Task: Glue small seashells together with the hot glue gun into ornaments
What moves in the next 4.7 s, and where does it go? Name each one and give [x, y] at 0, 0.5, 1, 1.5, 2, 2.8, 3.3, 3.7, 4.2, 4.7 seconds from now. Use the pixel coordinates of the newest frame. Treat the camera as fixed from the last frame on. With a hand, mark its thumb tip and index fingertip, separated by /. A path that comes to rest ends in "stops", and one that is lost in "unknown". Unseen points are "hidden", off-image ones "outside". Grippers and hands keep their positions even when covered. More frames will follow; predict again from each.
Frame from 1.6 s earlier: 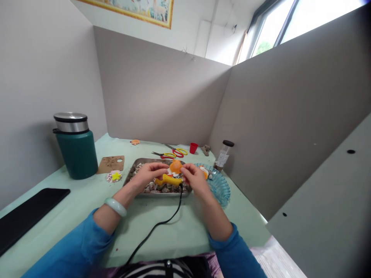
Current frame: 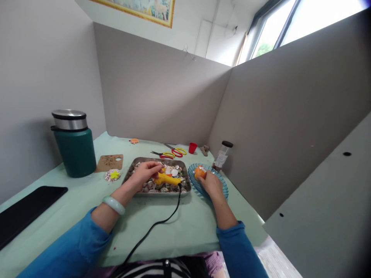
yellow hot glue gun: [167, 179] [167, 179] [167, 179] [167, 179] [167, 179] [167, 179] [167, 179] [167, 179] [168, 174] [184, 157]
left hand: [164, 166]/[163, 169] [165, 166]/[162, 169] [165, 166]/[162, 169] [164, 166]/[162, 169] [164, 166]/[162, 169] [163, 165]/[161, 168] [163, 165]/[161, 169] [158, 160]/[156, 164] [152, 159]/[151, 158] [156, 168]/[158, 167]
right hand: [200, 176]/[205, 176] [197, 174]/[197, 168] [204, 173]/[208, 171] [202, 178]/[206, 180] [202, 175]/[207, 177] [204, 178]/[207, 180] [201, 177]/[206, 182] [198, 170]/[197, 172] [174, 177]/[170, 172] [181, 167]/[180, 163]

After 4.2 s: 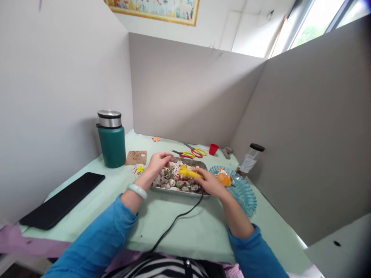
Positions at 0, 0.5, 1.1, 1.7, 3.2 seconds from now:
yellow hot glue gun: [190, 173] [208, 158] [211, 159] [213, 159] [207, 158]
white shell piece: hidden hidden hidden [187, 165] [181, 160]
left hand: [175, 157]/[173, 156] [177, 166]/[179, 165] [189, 177]/[188, 173] [189, 167]/[187, 166] [181, 159]/[183, 161]
right hand: [195, 177]/[191, 171] [203, 167]/[202, 164] [204, 167]/[204, 162] [204, 167]/[204, 164] [198, 164]/[199, 164]

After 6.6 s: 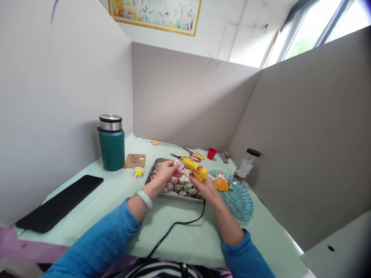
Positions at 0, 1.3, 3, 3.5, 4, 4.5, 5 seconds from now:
yellow hot glue gun: [195, 168] [195, 169] [194, 169] [196, 168] [191, 173] [185, 177] [181, 185]
white shell piece: [179, 164] [177, 163] [177, 162] [179, 164] [179, 163] [170, 157] [174, 159]
left hand: [183, 164]/[182, 166] [177, 162]/[176, 165] [179, 162]/[175, 165] [181, 163]/[178, 165] [180, 163]/[178, 164] [171, 158]/[169, 158] [176, 160]/[174, 160]

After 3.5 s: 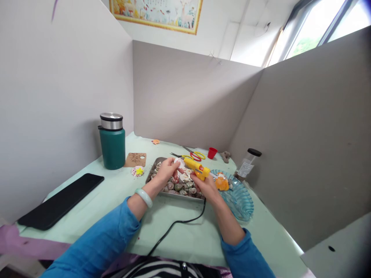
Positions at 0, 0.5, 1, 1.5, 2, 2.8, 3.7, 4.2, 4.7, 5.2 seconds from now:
yellow hot glue gun: [197, 168] [191, 172] [186, 176] [181, 184] stops
white shell piece: [180, 163] [179, 162] [170, 156] [174, 158] [177, 160] [182, 164] [184, 167] stops
left hand: [181, 162]/[179, 164] [180, 162]/[178, 163] [172, 157]/[170, 157] [177, 159]/[175, 159] [179, 162]/[178, 161] [184, 164]/[183, 165] [187, 166]/[185, 166] stops

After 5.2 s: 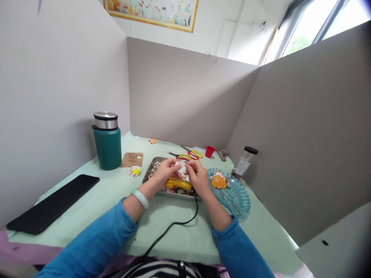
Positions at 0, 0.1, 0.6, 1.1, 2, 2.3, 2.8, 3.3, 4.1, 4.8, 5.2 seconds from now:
yellow hot glue gun: [178, 184] [178, 184] [178, 184] [178, 184] [178, 184] [178, 184] [175, 183] [193, 157] [189, 163] stops
white shell piece: [181, 166] [181, 166] [182, 166] [181, 166] [181, 169] [181, 169] [171, 158] [167, 156] [168, 157] stops
left hand: [184, 165]/[180, 165] [184, 165]/[180, 165] [185, 164]/[181, 165] [184, 163]/[180, 164] [185, 165]/[183, 168] [185, 166]/[184, 166] [175, 156]/[175, 157] [171, 154]/[170, 155] [175, 156]/[172, 162] [172, 157]/[171, 164] [173, 157]/[174, 161]
right hand: [188, 166]/[187, 167] [187, 166]/[187, 167] [187, 165]/[186, 168] [186, 165]/[187, 171] [187, 165]/[189, 174] [188, 164]/[190, 174] [176, 187]/[179, 181] [191, 164]/[191, 165] [185, 171]/[184, 171] [183, 172]/[184, 176] [183, 171]/[184, 174]

